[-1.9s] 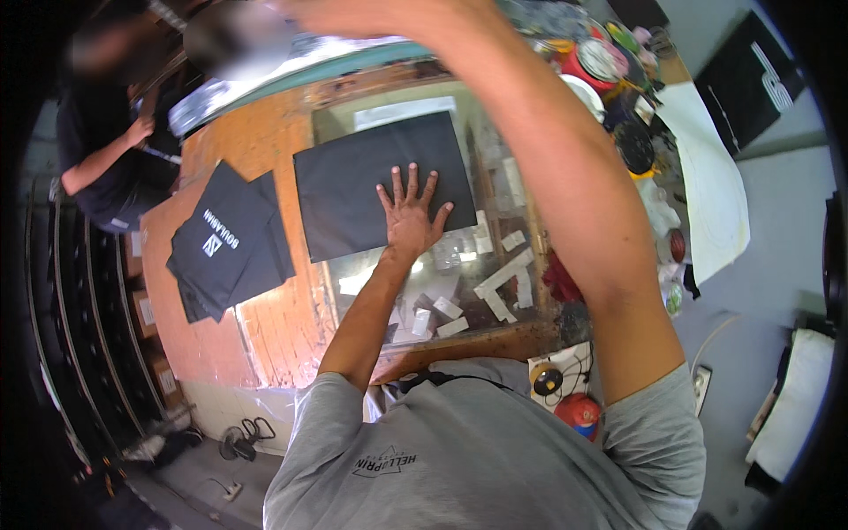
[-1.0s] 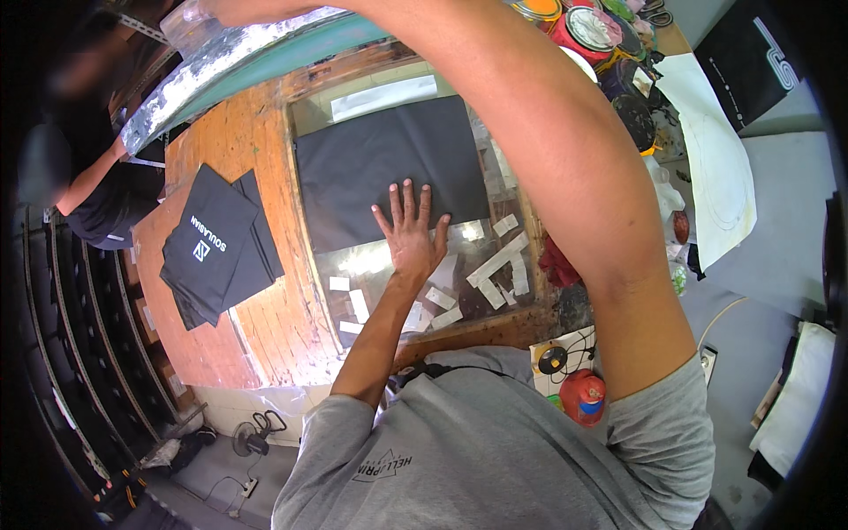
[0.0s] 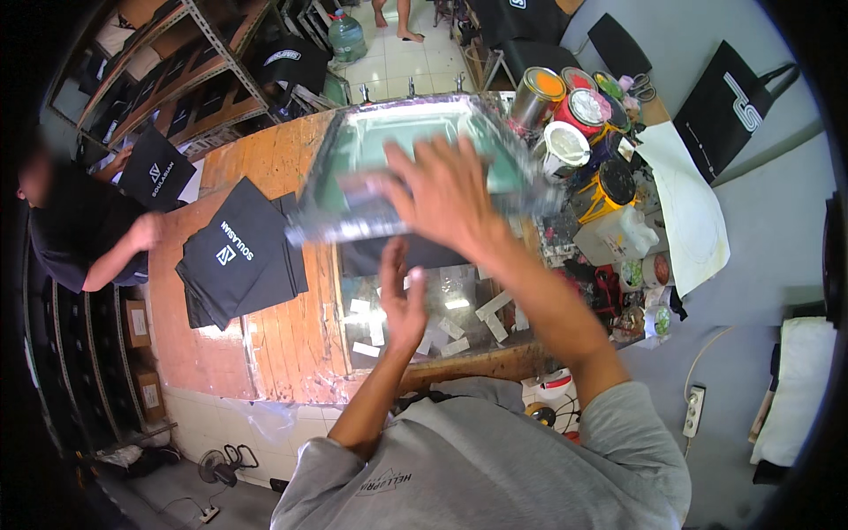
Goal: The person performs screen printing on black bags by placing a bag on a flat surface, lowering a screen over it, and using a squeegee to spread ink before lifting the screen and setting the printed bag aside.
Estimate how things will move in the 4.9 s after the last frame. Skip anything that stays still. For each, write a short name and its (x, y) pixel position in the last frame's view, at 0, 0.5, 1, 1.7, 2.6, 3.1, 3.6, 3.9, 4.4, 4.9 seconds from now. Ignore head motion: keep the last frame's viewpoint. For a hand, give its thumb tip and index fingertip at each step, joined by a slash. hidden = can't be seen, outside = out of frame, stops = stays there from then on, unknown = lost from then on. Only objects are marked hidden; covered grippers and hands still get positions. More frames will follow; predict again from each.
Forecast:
screen printing frame: (417, 162) (418, 198) (418, 199) (415, 194) (365, 82) (368, 80) (372, 95) (367, 93) (373, 81) (372, 82)
wooden squeegee: (395, 185) (425, 262) (410, 153) (421, 243) (367, 49) (383, 30) (382, 45) (365, 51) (337, 32) (336, 35)
black bag: (398, 254) hidden hidden hidden (415, 216) (225, 236) (221, 229) stops
black bag: hidden hidden (246, 259) (246, 259) (246, 259) (246, 259) (279, 285) (329, 255) (424, 210) (422, 215)
left hand: (419, 273)/(406, 248) (390, 284)/(401, 291) (395, 290)/(399, 300) (396, 282)/(395, 290) (346, 229)/(341, 230) (212, 276)/(199, 275) (352, 296)/(350, 291) (395, 255)/(369, 233) (470, 244)/(457, 213) (457, 263)/(439, 233)
right hand: (384, 180)/(391, 147) (435, 262)/(409, 236) (419, 155)/(395, 136) (437, 242)/(404, 215) (373, 30)/(407, 35) (371, 22)/(391, 13) (376, 41)/(393, 27) (372, 41)/(408, 40) (367, 20)/(392, 31) (380, 24)/(394, 29)

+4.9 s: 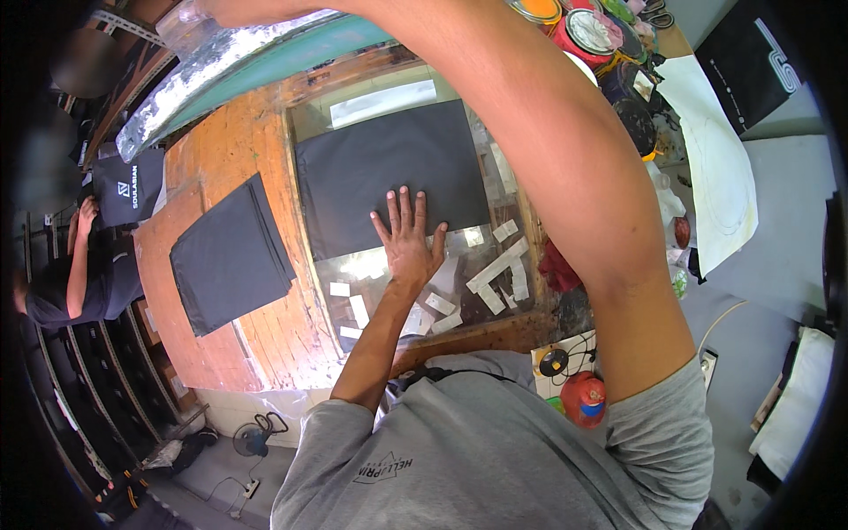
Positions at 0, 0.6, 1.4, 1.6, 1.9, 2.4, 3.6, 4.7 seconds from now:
screen printing frame: (258, 60) (342, 146) (386, 158) (389, 156) (387, 157) (382, 159) (250, 58) (268, 79)
wooden squeegee: (188, 26) (326, 172) (385, 162) (374, 103) (369, 70) (372, 95) hidden (250, 25)
black bag: (392, 179) (381, 239) hidden hidden hidden hidden (358, 184) (88, 232)
black bag: (231, 257) (231, 257) (231, 257) (231, 257) (231, 257) (231, 257) (231, 257) (253, 260)
left hand: (443, 225)/(419, 193) (365, 260)/(349, 228) (374, 264)/(388, 265) (376, 269)/(387, 270) (379, 274)/(387, 278) (378, 273)/(381, 275) (299, 199)/(294, 204) (301, 276)/(300, 276)
right hand: outside (312, 169)/(306, 117) (398, 159)/(362, 140) (387, 106)/(355, 89) (386, 75)/(356, 58) (387, 97)/(357, 83) outside (242, 9)/outside

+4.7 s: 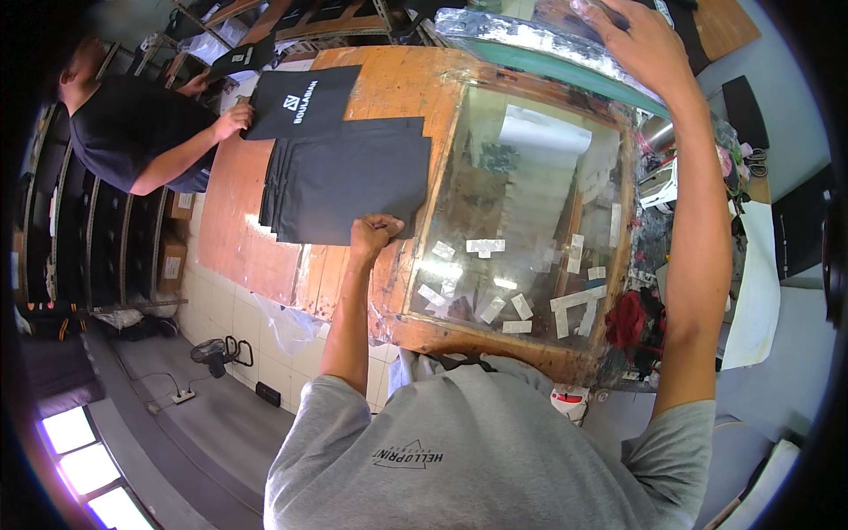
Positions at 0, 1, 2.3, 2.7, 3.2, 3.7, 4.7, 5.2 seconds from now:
screen printing frame: (556, 56) (565, 48) (573, 82) (543, 165) (533, 169) (535, 173) (558, 153) (558, 64)
wooden squeegee: (572, 16) outside (553, 37) (528, 222) (533, 184) (557, 100) (556, 200) (562, 24)
black bag: (358, 185) (493, 175) (536, 185) hidden hidden hidden hidden (531, 187)
left hand: (399, 224)/(395, 224) (547, 224)/(549, 196) (549, 242)/(546, 203) (481, 241)/(485, 245) (486, 247)/(478, 257) (479, 255)/(482, 263) (496, 221)/(504, 219) (461, 172)/(445, 170)
right hand: (586, 7)/(616, 26) outside/(595, 10) (562, 33)/(579, 35) (536, 229)/(527, 192) (540, 188)/(524, 156) (570, 110)/(551, 85) (534, 206)/(551, 162) (584, 19)/(601, 40)

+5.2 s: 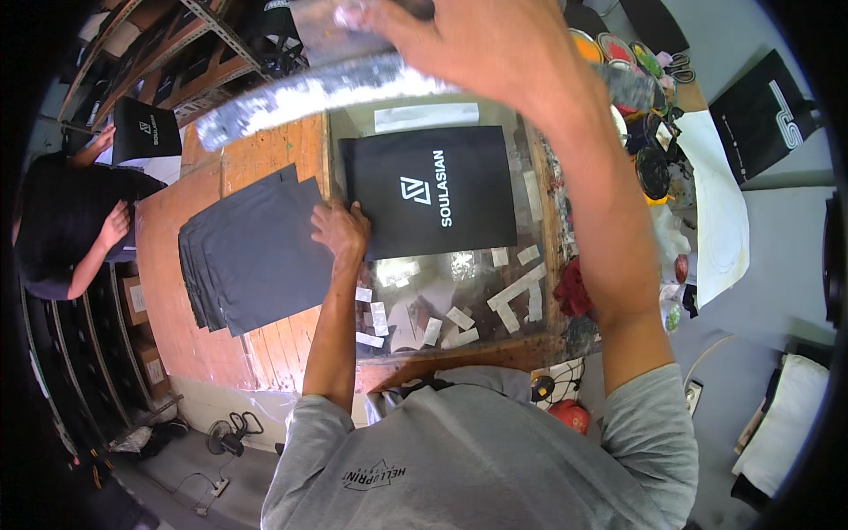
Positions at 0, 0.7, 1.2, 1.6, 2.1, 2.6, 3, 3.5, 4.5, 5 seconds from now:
screen printing frame: (364, 82) (386, 46) (373, 48) (370, 38) (373, 39) (368, 43) (430, 173) (426, 170) (425, 169) (423, 129)
wooden squeegee: (351, 26) hidden hidden outside outside outside (430, 237) (427, 222) (430, 228) (396, 127)
black bag: (428, 191) (217, 212) (217, 212) (217, 212) (217, 212) hidden hidden hidden hidden hidden
black bag: (265, 254) (272, 266) (341, 243) (424, 186) (430, 189) (433, 192) hidden hidden hidden (429, 232)
left hand: (353, 201)/(337, 204) (328, 271)/(314, 275) (401, 232)/(379, 208) (480, 211)/(472, 179) (467, 244)/(452, 208) (467, 240)/(448, 206) (379, 284)/(396, 272) (398, 275)/(399, 275) (401, 276)/(401, 276) (345, 198)/(350, 189)
right hand: (374, 5)/(418, 16) outside outside outside outside outside (437, 229)/(412, 198) (439, 220)/(410, 195) (445, 225)/(411, 199) (382, 139)/(403, 81)

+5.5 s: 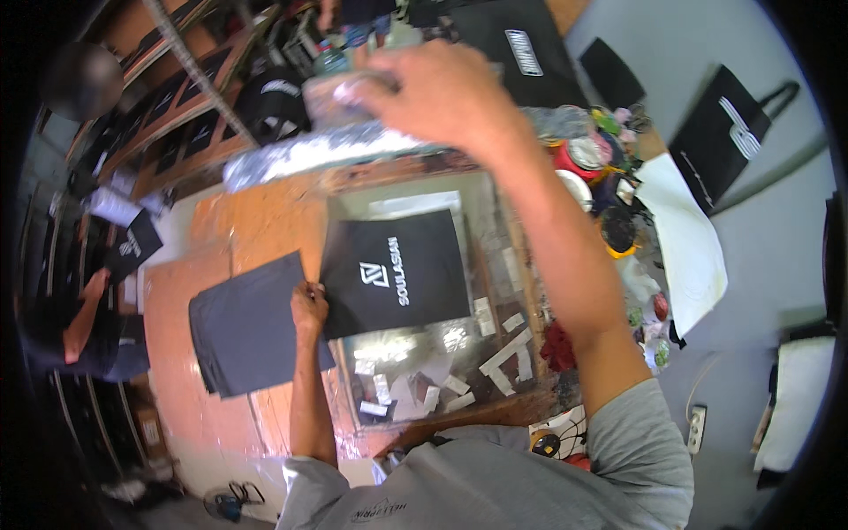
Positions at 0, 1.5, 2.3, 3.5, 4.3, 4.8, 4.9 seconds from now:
screen printing frame: (378, 143) (375, 163) (387, 156) (388, 172) (418, 256) stops
wooden squeegee: (351, 98) (376, 110) (346, 94) (345, 135) (421, 307) (405, 197) (404, 189)
black bag: (395, 273) (185, 355) (185, 355) hidden hidden hidden hidden
black bag: (254, 326) (304, 335) (419, 270) (419, 277) hidden hidden hidden
left hand: (316, 284)/(312, 289) (367, 327)/(353, 314) (467, 302)/(453, 271) (454, 316)/(443, 289) (397, 347)/(398, 349) (401, 354)/(404, 352) (403, 354)/(406, 353)
right hand: (356, 92)/(382, 72) (368, 103)/(404, 95) (363, 87)/(398, 96) (356, 134)/(382, 116) (430, 305)/(403, 285) (415, 197)/(391, 176) (415, 195)/(390, 174)

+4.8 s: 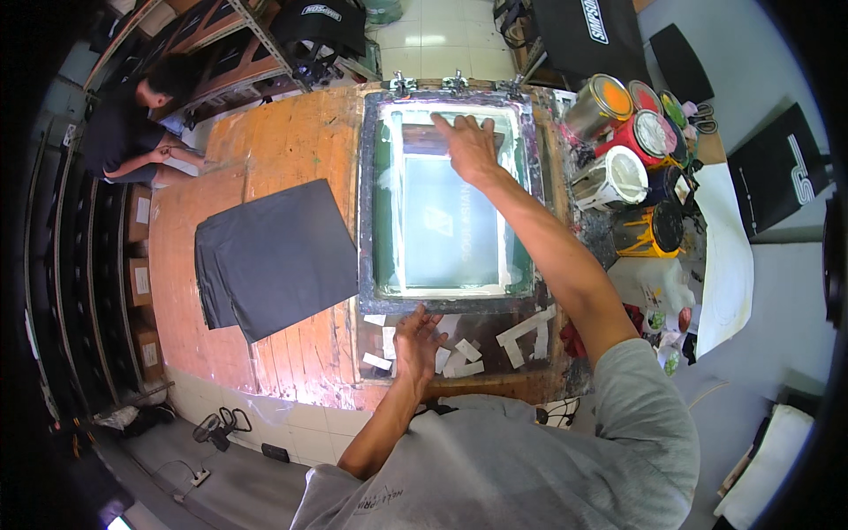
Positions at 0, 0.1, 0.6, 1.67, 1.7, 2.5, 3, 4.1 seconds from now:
screen printing frame: (448, 201) (448, 201) (450, 207) (422, 81) (420, 80) (421, 104) (445, 85) (434, 92)
wooden squeegee: (448, 138) (448, 129) (450, 291) hidden hidden hidden (394, 5) (377, 21)
black bag: hidden hidden hidden (308, 237) (293, 239) (245, 70) stops
black bag: (282, 258) (282, 258) (282, 258) hidden hidden (377, 246) (441, 218) (445, 220)
left hand: (416, 308)/(419, 305) (419, 309)/(421, 306) (423, 313)/(417, 303) (245, 238)/(236, 241) (235, 243)/(225, 246) (441, 250)/(426, 222) (503, 253)/(497, 220) (485, 274)/(479, 246)
right hand: (459, 140)/(435, 113) (460, 138)/(435, 111) (455, 288)/(429, 255) outside outside (415, 21)/(460, 19) outside outside/(450, 5)

